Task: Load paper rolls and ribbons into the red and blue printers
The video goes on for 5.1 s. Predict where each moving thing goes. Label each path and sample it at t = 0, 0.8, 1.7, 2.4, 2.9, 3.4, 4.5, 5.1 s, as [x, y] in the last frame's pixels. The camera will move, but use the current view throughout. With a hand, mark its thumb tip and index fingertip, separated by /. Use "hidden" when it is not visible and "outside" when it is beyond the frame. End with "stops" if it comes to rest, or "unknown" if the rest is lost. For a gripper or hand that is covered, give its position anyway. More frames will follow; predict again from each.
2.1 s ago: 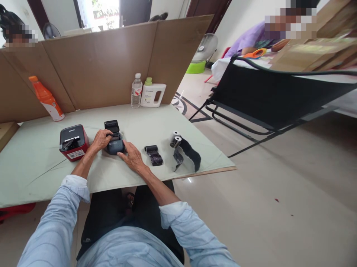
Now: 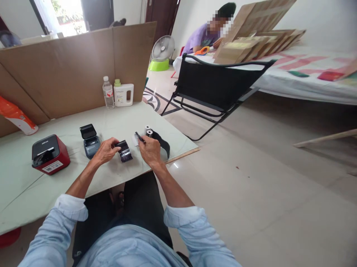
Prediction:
small white roll with short black strip: [138, 138] [122, 150] stops
small black ribbon roll: [123, 148] [109, 156] [91, 144] [91, 145] [90, 147] [92, 147] hidden hidden
left hand: [119, 148]/[120, 146] [104, 159]/[107, 152] [89, 146]/[92, 143] [90, 147]/[95, 146] [87, 151]/[94, 147] [85, 136]/[84, 128] [95, 160]/[90, 144] [95, 159]/[87, 139]
right hand: [138, 139]/[136, 141] [112, 155]/[108, 159] [98, 143]/[93, 144] [96, 146]/[92, 145] [94, 150]/[91, 150] [95, 153]/[91, 151] [96, 160]/[97, 141] [96, 158]/[96, 139]

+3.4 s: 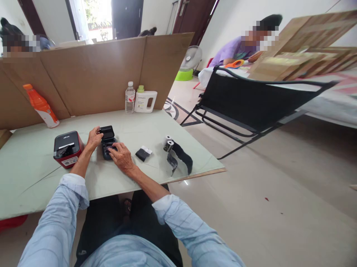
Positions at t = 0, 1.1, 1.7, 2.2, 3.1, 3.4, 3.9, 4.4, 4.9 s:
blue portable printer: [108, 145] [110, 149] [111, 148] [122, 133] [130, 135] stops
red printer with black lid: [68, 149] [68, 149] [68, 149] [68, 149] [68, 149] [68, 149] [69, 151] [91, 149] [107, 149]
left hand: [103, 134]/[101, 126] [109, 160]/[106, 143] [109, 159]/[104, 137] [123, 143]/[119, 125] [122, 156]/[123, 142] [92, 156]/[86, 141] [73, 164]/[65, 152] [96, 163]/[86, 148] [107, 163]/[96, 145]
right hand: [110, 153]/[106, 150] [110, 160]/[113, 141] [110, 158]/[113, 138] [122, 143]/[124, 126] [143, 151]/[141, 150] [130, 152]/[129, 143] [81, 163]/[80, 148] [97, 164]/[98, 147] [111, 162]/[115, 145]

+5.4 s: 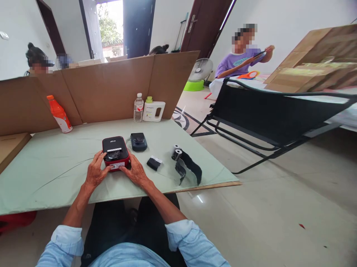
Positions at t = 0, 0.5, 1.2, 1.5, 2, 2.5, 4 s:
red printer with black lid: [115, 153] [115, 152] [115, 152] [116, 153] [118, 141] stops
black ribbon roll with dark tail: hidden hidden [115, 154] [114, 152] [116, 141] [112, 137] [187, 143]
left hand: [111, 165]/[107, 153] [110, 164]/[107, 155] [110, 162]/[111, 153] [113, 155]/[115, 149] [115, 142]/[117, 141] [117, 145]/[118, 141] [180, 147]/[189, 142]
right hand: [120, 166]/[124, 150] [119, 166]/[124, 150] [120, 166]/[124, 150] [120, 166]/[124, 150] [117, 144]/[115, 144] [114, 129]/[118, 135] [205, 161]/[200, 156]

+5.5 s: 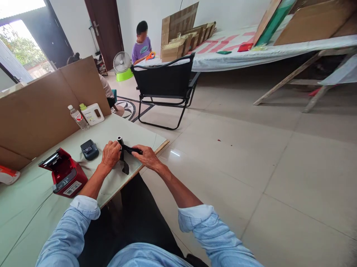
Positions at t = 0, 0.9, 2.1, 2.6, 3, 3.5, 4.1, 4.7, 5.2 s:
black ribbon roll with scuffed tail: [119, 152] [101, 172] [72, 179] [63, 175] [65, 189] [69, 199] [69, 200] [72, 194] [64, 201]
left hand: [119, 152]/[121, 150] [93, 173]/[96, 168] [67, 183]/[70, 178] [60, 180]/[61, 175] [61, 187]/[62, 185] [69, 206]/[66, 194] [63, 209]/[65, 197] [65, 206]/[70, 191] [64, 207]/[63, 190]
right hand: [133, 153]/[129, 149] [107, 173]/[99, 161] [75, 178]/[71, 181] [63, 175]/[67, 175] [58, 201]/[59, 192] [65, 202]/[66, 195] [63, 209]/[63, 199] [63, 204]/[66, 197] [59, 204]/[63, 201]

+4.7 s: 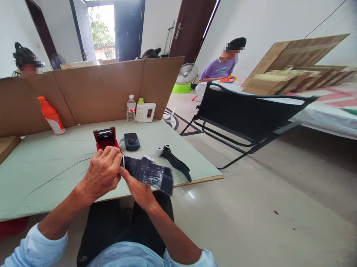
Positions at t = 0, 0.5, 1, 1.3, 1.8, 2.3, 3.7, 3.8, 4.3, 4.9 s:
black ribbon roll with scuffed tail: [124, 163] [122, 165] [121, 165] [122, 161] [123, 165] [129, 179] [131, 186] [132, 187] [132, 190] [130, 180]
left hand: [113, 169]/[123, 160] [119, 170]/[131, 156] [121, 170]/[131, 153] [122, 171]/[122, 146] [120, 173]/[126, 153] [126, 187]/[132, 165] [127, 190]/[139, 180] [129, 191]/[139, 183] [129, 194]/[142, 188] [127, 186]/[137, 174]
right hand: [120, 167]/[118, 163] [124, 165]/[118, 164] [124, 164]/[118, 162] [127, 161]/[117, 159] [128, 165]/[119, 161] [133, 175]/[122, 175] [133, 182]/[125, 181] [135, 184]/[126, 183] [136, 186]/[127, 182] [132, 178]/[123, 176]

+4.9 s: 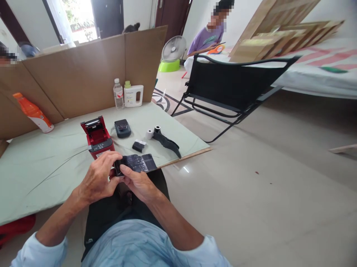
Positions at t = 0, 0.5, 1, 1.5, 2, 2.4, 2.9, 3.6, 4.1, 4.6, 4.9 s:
red printer with black lid: [98, 138] [98, 138] [98, 138] [98, 138] [98, 138] [98, 138] [98, 138] [98, 138] [98, 138] [95, 146] [96, 146]
black ribbon roll with scuffed tail: [119, 167] [120, 162] [122, 167] [125, 167] [132, 189] [118, 171] [100, 139] [100, 137] [98, 143] [100, 150] hidden
left hand: [117, 173]/[124, 161] [118, 169]/[120, 154] [116, 173]/[123, 164] [119, 172]/[128, 167] [128, 186]/[133, 182] [113, 174]/[117, 171] [94, 141]/[97, 138] [97, 144]/[99, 142] [84, 133]/[81, 125] [91, 147]/[89, 137] [96, 157]/[92, 143]
right hand: [120, 165]/[113, 165] [123, 159]/[111, 160] [122, 165]/[115, 162] [121, 165]/[119, 162] [130, 194]/[126, 188] [119, 173]/[116, 170] [100, 138]/[98, 140] [102, 134]/[99, 135] [105, 149]/[99, 149] [108, 156]/[100, 152] [104, 157]/[101, 145]

